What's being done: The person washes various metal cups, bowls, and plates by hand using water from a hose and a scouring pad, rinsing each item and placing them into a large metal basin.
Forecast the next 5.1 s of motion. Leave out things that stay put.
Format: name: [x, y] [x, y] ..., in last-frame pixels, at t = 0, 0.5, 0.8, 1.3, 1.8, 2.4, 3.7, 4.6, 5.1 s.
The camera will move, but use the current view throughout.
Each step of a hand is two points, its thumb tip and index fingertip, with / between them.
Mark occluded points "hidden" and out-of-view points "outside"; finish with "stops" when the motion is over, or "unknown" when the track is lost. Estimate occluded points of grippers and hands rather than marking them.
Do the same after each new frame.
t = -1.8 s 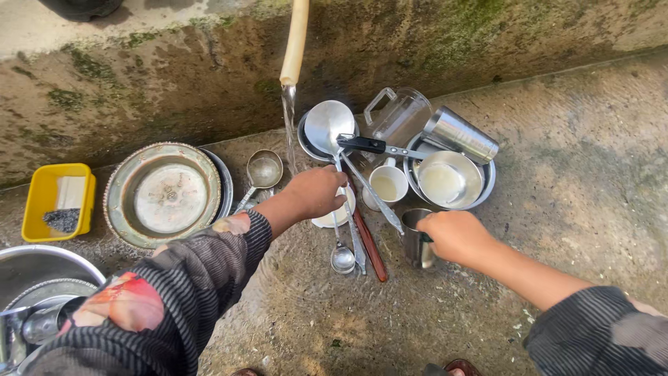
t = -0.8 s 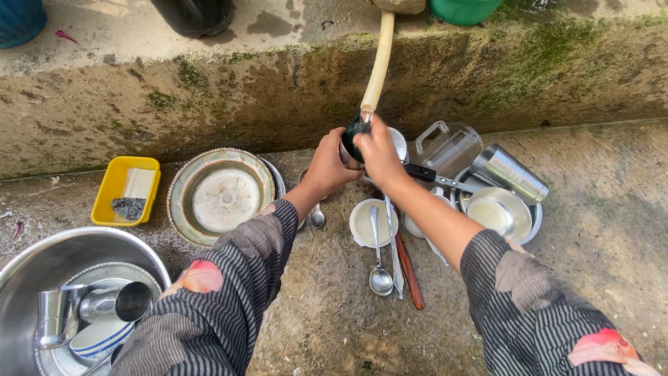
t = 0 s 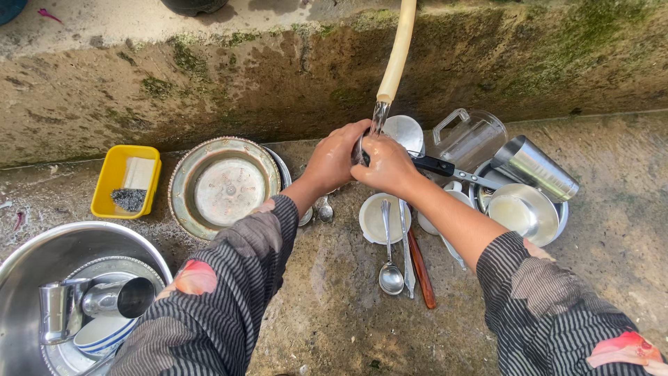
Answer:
dark green scouring pad: hidden hidden [387, 124] hidden hidden [369, 154] [400, 146] [376, 142] [362, 140]
left hand: [364, 170]/[372, 126] [360, 171]/[378, 128] [367, 143]/[346, 147] [347, 131]/[358, 150] [344, 132]/[355, 150] [349, 128]/[358, 149] [365, 121]/[362, 126] [365, 172]/[365, 119] [359, 160]/[360, 115]
right hand: [360, 170]/[363, 158] [351, 170]/[344, 151] [369, 131]/[383, 116] [362, 181]/[379, 133] [362, 186]/[384, 132] [363, 184]/[383, 127] [389, 133]/[387, 129] [373, 182]/[365, 165] [349, 156]/[355, 133]

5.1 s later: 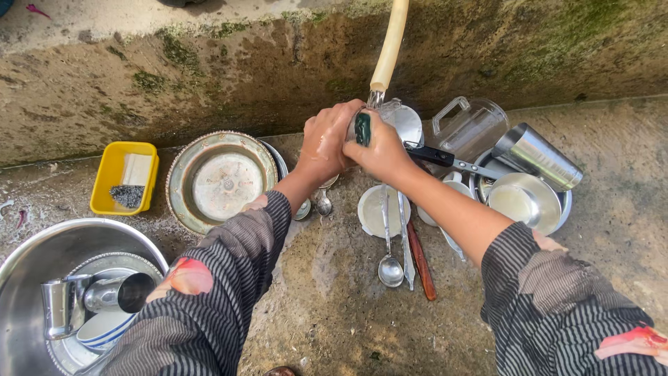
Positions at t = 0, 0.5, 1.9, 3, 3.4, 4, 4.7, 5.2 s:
steel tumbler: [355, 129] [356, 139] [358, 127] [346, 114] [369, 140] [367, 137] [370, 124] [359, 124]
dark green scouring pad: [362, 128] [371, 159] hidden hidden [385, 125] [385, 118] [376, 192] [360, 112]
left hand: [359, 150]/[359, 102] [364, 164]/[361, 118] [366, 147]/[368, 100] [354, 108]/[366, 122] [339, 117]/[352, 131] [340, 111]/[350, 129] [394, 138]/[355, 99] [375, 152]/[357, 105]
right hand: [349, 146]/[355, 121] [356, 158]/[364, 142] [356, 148]/[366, 138] [369, 152]/[364, 112] [360, 154]/[379, 117] [358, 129]/[367, 128] [375, 146]/[364, 160] [352, 145]/[373, 113]

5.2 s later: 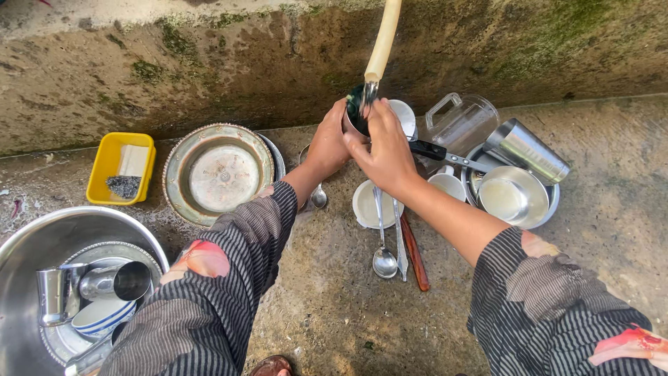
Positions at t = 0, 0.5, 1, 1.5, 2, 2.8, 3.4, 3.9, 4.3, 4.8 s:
steel tumbler: [355, 118] [365, 148] [358, 142] [349, 147] [358, 149] [339, 125] [359, 130] [350, 137] [362, 154] [349, 143]
dark green scouring pad: [356, 106] [376, 108] [393, 111] hidden hidden [362, 148] [415, 122] [405, 125] [397, 128] [387, 132]
left hand: [371, 146]/[353, 100] [361, 174]/[377, 124] [370, 159]/[339, 117] [341, 125]/[352, 150] [348, 120]/[356, 142] [353, 115]/[347, 129] [372, 152]/[347, 104] [357, 164]/[353, 115] [365, 185]/[372, 132] [351, 169]/[343, 126]
right hand: [349, 138]/[369, 107] [361, 174]/[354, 165] [374, 100]/[386, 102] [350, 179]/[356, 125] [358, 181]/[375, 123] [344, 158]/[367, 127] [401, 110]/[416, 114] [366, 172]/[360, 157] [371, 182]/[375, 177] [366, 134]/[386, 134]

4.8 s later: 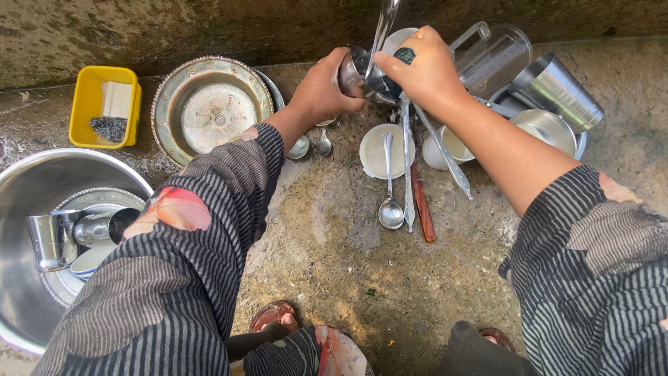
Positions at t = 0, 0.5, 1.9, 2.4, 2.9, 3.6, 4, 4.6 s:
steel tumbler: [357, 73] [380, 68] [380, 51] [390, 70] [380, 61] [380, 55] [381, 58] [386, 44]
dark green scouring pad: [403, 57] [393, 90] [401, 64] hidden hidden [416, 48] [413, 51] [421, 70]
left hand: [359, 103]/[351, 52] [344, 96]/[345, 48] [324, 106]/[330, 75] [371, 70]/[365, 65] [369, 86]/[358, 36] [371, 91]/[372, 28] [373, 90]/[374, 37] [374, 14]/[377, 29]
right hand: [378, 60]/[401, 62] [385, 93]/[389, 83] [390, 66]/[387, 55] [404, 76]/[407, 71] [392, 71]/[390, 62] [397, 56]/[403, 44] [406, 60]/[405, 42] [423, 36]/[407, 49]

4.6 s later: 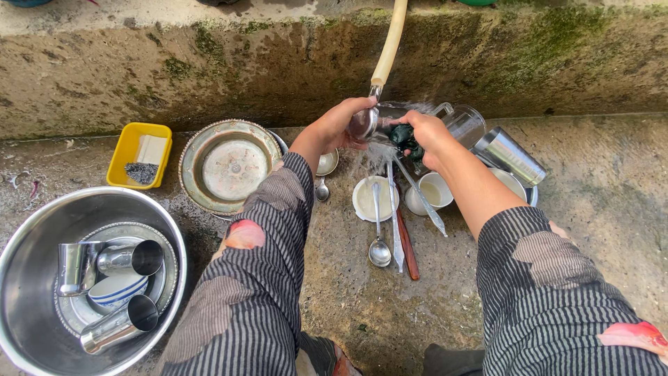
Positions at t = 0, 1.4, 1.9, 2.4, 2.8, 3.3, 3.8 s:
steel tumbler: [378, 121] [343, 136] [355, 139] [382, 113] [348, 128] [151, 194] [129, 218]
dark green scouring pad: [405, 140] hidden [376, 155] [401, 133] [378, 145] [225, 210] [193, 245]
left hand: [370, 101]/[371, 110] [343, 113]/[335, 127] [344, 127]/[333, 126] [362, 99]/[372, 96] [347, 152]/[334, 130] [157, 205]/[131, 185] [125, 231]/[111, 204]
right hand: [405, 117]/[394, 125] [359, 143]/[357, 136] [375, 133]/[379, 126] [411, 109]/[403, 119] [371, 133]/[374, 130] [208, 201]/[200, 177] [178, 233]/[176, 209]

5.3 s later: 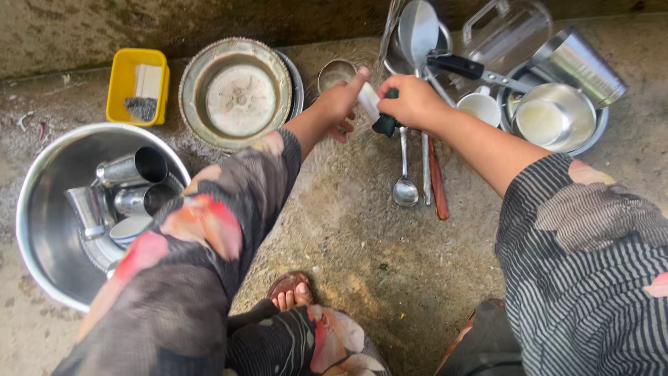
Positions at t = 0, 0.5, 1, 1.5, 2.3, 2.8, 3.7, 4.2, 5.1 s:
dark green scouring pad: [386, 117] [380, 54] [410, 36] [409, 26] [382, 38] [369, 56] [377, 26] [384, 7] [406, 8]
round white plastic lid: [368, 102] [368, 65] [372, 34] [365, 34] [367, 47] [373, 45] [374, 54] [371, 38] [373, 29]
left hand: [363, 81]/[355, 107] [358, 59]/[358, 54] [347, 46]/[356, 47] [351, 50]/[358, 50] [347, 38]/[352, 35] [354, 33]/[358, 26] [363, 14]/[377, 35] outside/[358, 18] [341, 14]/[364, 16]
right hand: [378, 108]/[380, 101] [383, 55]/[384, 37] [364, 74]/[357, 48] [366, 68]/[369, 71] [383, 76]/[377, 69] [370, 81]/[374, 37] [387, 21]/[391, 18] [384, 18]/outside [394, 27]/outside

